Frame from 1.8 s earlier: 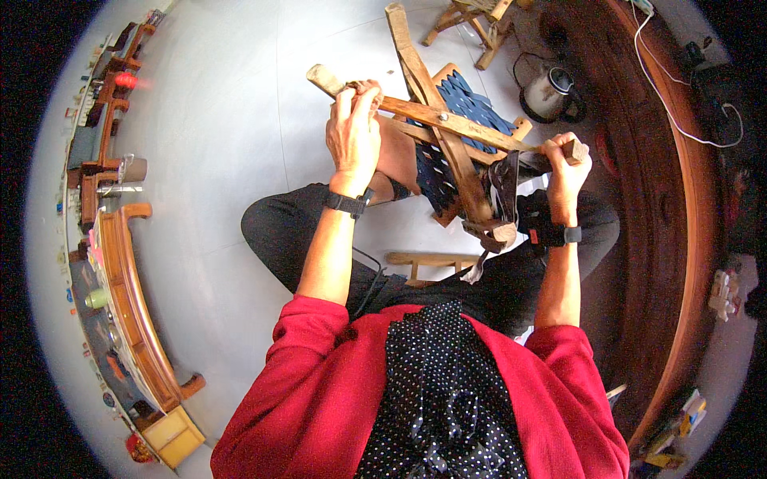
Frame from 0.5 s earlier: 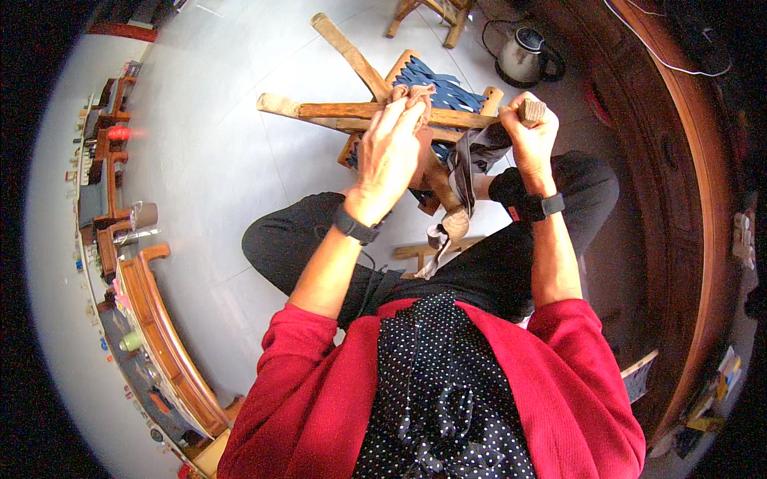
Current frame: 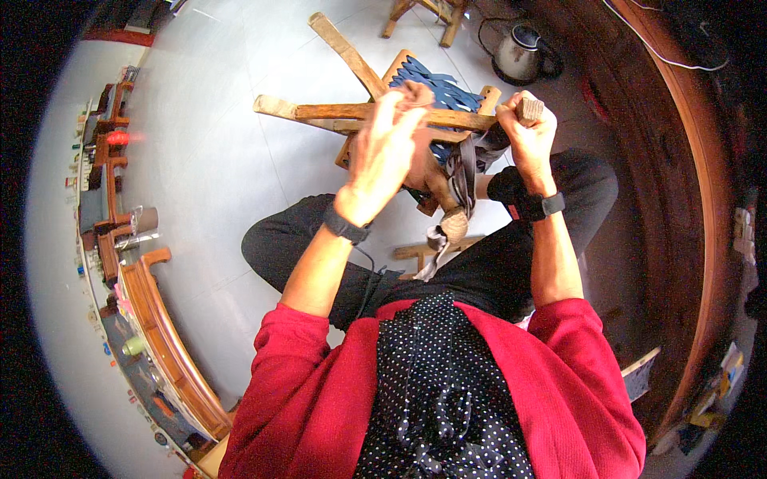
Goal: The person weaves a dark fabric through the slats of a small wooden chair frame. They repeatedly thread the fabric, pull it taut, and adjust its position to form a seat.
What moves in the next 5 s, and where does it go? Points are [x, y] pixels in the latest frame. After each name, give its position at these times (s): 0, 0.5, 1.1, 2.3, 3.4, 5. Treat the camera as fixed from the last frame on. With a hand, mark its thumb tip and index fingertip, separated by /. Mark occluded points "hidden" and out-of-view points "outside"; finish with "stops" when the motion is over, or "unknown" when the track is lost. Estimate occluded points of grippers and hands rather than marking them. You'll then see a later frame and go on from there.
wooden folding stool frame with dark straps: [434, 119] [431, 118] [385, 114] [395, 113] [385, 111] [384, 109]
brown wiping cloth: [421, 129] [418, 127] [437, 117] [422, 133] [350, 107] [353, 112]
left hand: [407, 136]/[423, 112] [420, 127]/[427, 106] [440, 131]/[447, 113] [471, 135]/[485, 115] [349, 73]/[361, 58] [352, 76]/[364, 66]
right hand: [496, 106]/[506, 115] [497, 105]/[508, 117] [497, 104]/[508, 114] [497, 103]/[510, 109] [430, 212]/[451, 212] [441, 209]/[460, 208]

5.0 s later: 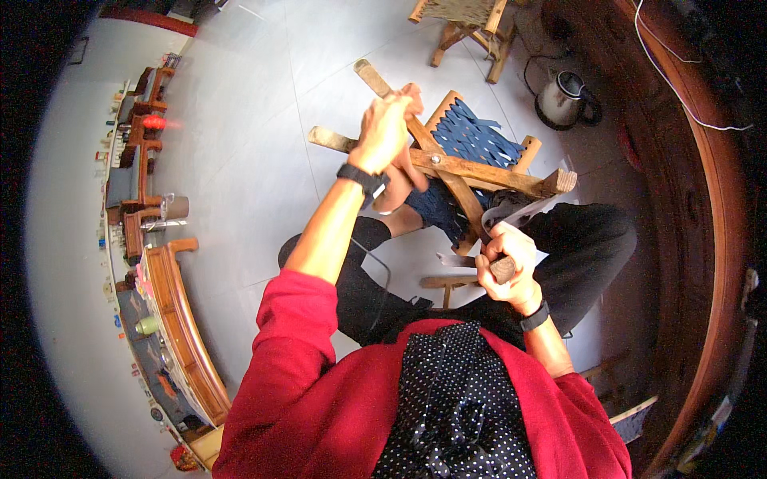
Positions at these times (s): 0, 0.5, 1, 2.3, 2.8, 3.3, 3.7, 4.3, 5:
brown wiping cloth: [403, 150] [421, 136] [409, 130] [420, 142] [425, 146] [436, 145] [441, 145] [436, 133] [448, 142]
left hand: [404, 114]/[416, 105] [403, 129]/[420, 116] [394, 126]/[406, 107] [413, 135]/[421, 123] [428, 144]/[425, 127] [436, 149]/[430, 134] [440, 151]/[431, 134] [444, 143]/[431, 124] [428, 144]/[428, 136]
right hand: [477, 258]/[494, 261] [478, 255]/[496, 258] [479, 254]/[495, 257] [484, 248]/[502, 251] [460, 263]/[474, 268] [448, 272]/[464, 273] stops

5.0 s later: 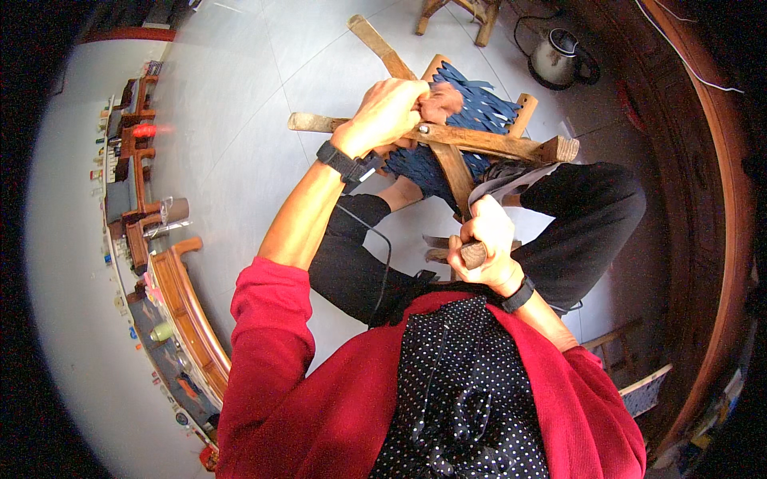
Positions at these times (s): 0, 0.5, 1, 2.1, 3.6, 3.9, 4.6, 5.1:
brown wiping cloth: [436, 105] [442, 108] [423, 98] [398, 109] [406, 195] [416, 156] [463, 210] [460, 263]
left hand: [415, 110]/[414, 102] [415, 110]/[414, 100] [409, 91]/[408, 77] [377, 95]/[378, 83] [397, 187]/[402, 169] [409, 181]/[416, 155] [452, 198]/[467, 182] [470, 231]/[479, 212]
right hand: [452, 240]/[469, 239] [454, 237]/[471, 238] [453, 243]/[471, 241] [459, 229]/[477, 230] [470, 233]/[486, 237] [467, 235]/[483, 241] [471, 238]/[484, 243] [468, 234]/[481, 237]

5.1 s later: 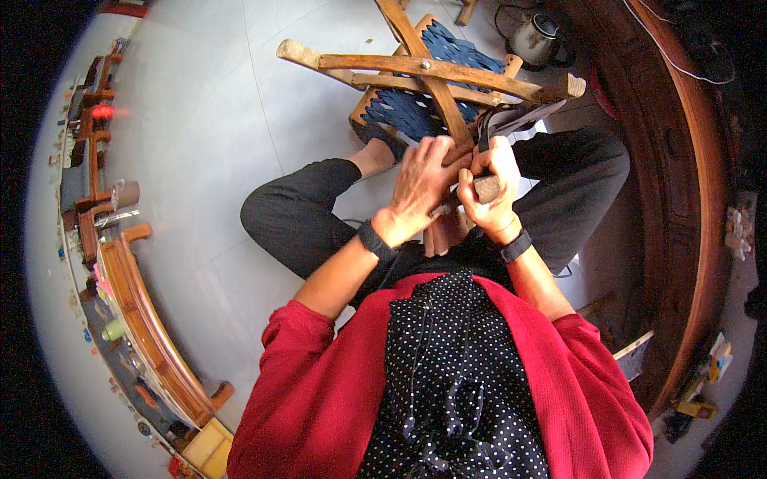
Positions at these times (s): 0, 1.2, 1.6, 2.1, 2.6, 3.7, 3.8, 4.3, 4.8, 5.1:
brown wiping cloth: [448, 210] [446, 191] [405, 194] [410, 182] [444, 99] [431, 101] [424, 98] [450, 109] [452, 113] [450, 153]
left hand: [459, 175]/[469, 154] [445, 183]/[449, 147] [399, 177]/[388, 171] [396, 168]/[395, 163] [442, 108]/[439, 76] [432, 101]/[442, 85] [421, 99]/[429, 81] [453, 127]/[457, 115] [450, 135]/[459, 119] [457, 155]/[458, 144]
right hand: [462, 172]/[478, 172] [466, 171]/[483, 171] [466, 171]/[484, 171] [451, 168]/[470, 164] [448, 169]/[465, 162] [450, 176]/[466, 168] [450, 176]/[465, 167] [451, 169]/[467, 164] stops

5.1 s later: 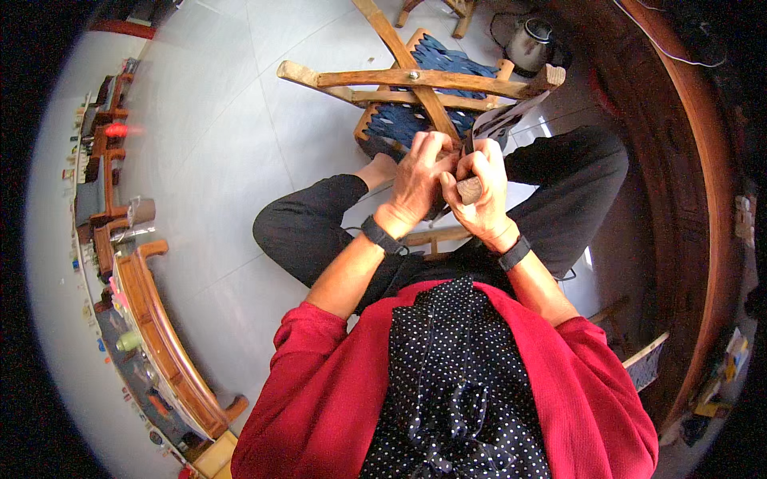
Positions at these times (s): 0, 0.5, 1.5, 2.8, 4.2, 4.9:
brown wiping cloth: [446, 163] [418, 123] [422, 100] [391, 87] [410, 101] [404, 105]
left hand: [452, 165]/[452, 154] [420, 132]/[425, 110] [422, 119]/[418, 86] [387, 91]/[399, 75] [418, 116]/[409, 84] [399, 114]/[408, 89]

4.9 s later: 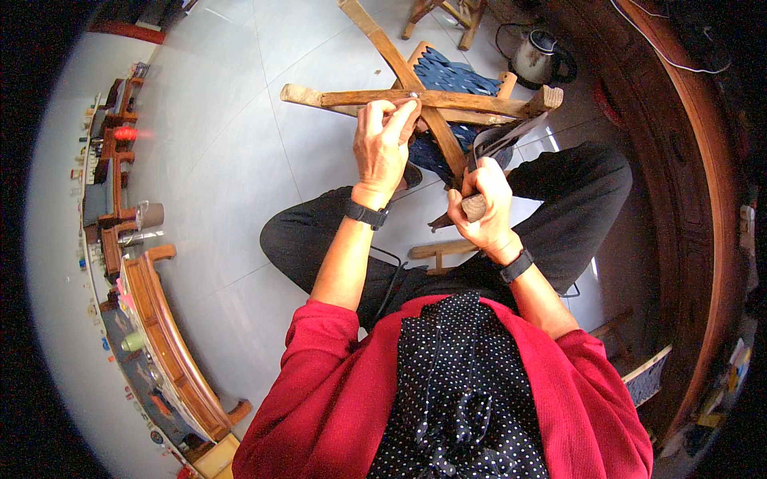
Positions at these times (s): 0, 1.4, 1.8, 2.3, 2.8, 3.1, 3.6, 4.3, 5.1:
wooden folding stool frame with dark straps: [417, 97] [420, 98] [419, 97] [418, 96] [416, 97] [414, 97] [414, 95] [437, 104] [424, 104]
brown wiping cloth: [407, 120] [397, 114] [409, 122] [406, 120] [331, 102] [345, 101] [372, 120] [425, 99] [408, 103]
left hand: [402, 129]/[411, 105] [405, 114]/[412, 96] [401, 119]/[406, 98] [402, 119]/[405, 92] [341, 100]/[320, 85] [350, 114]/[336, 84] [354, 112]/[350, 86] [407, 94]/[429, 88] [392, 102]/[410, 92]

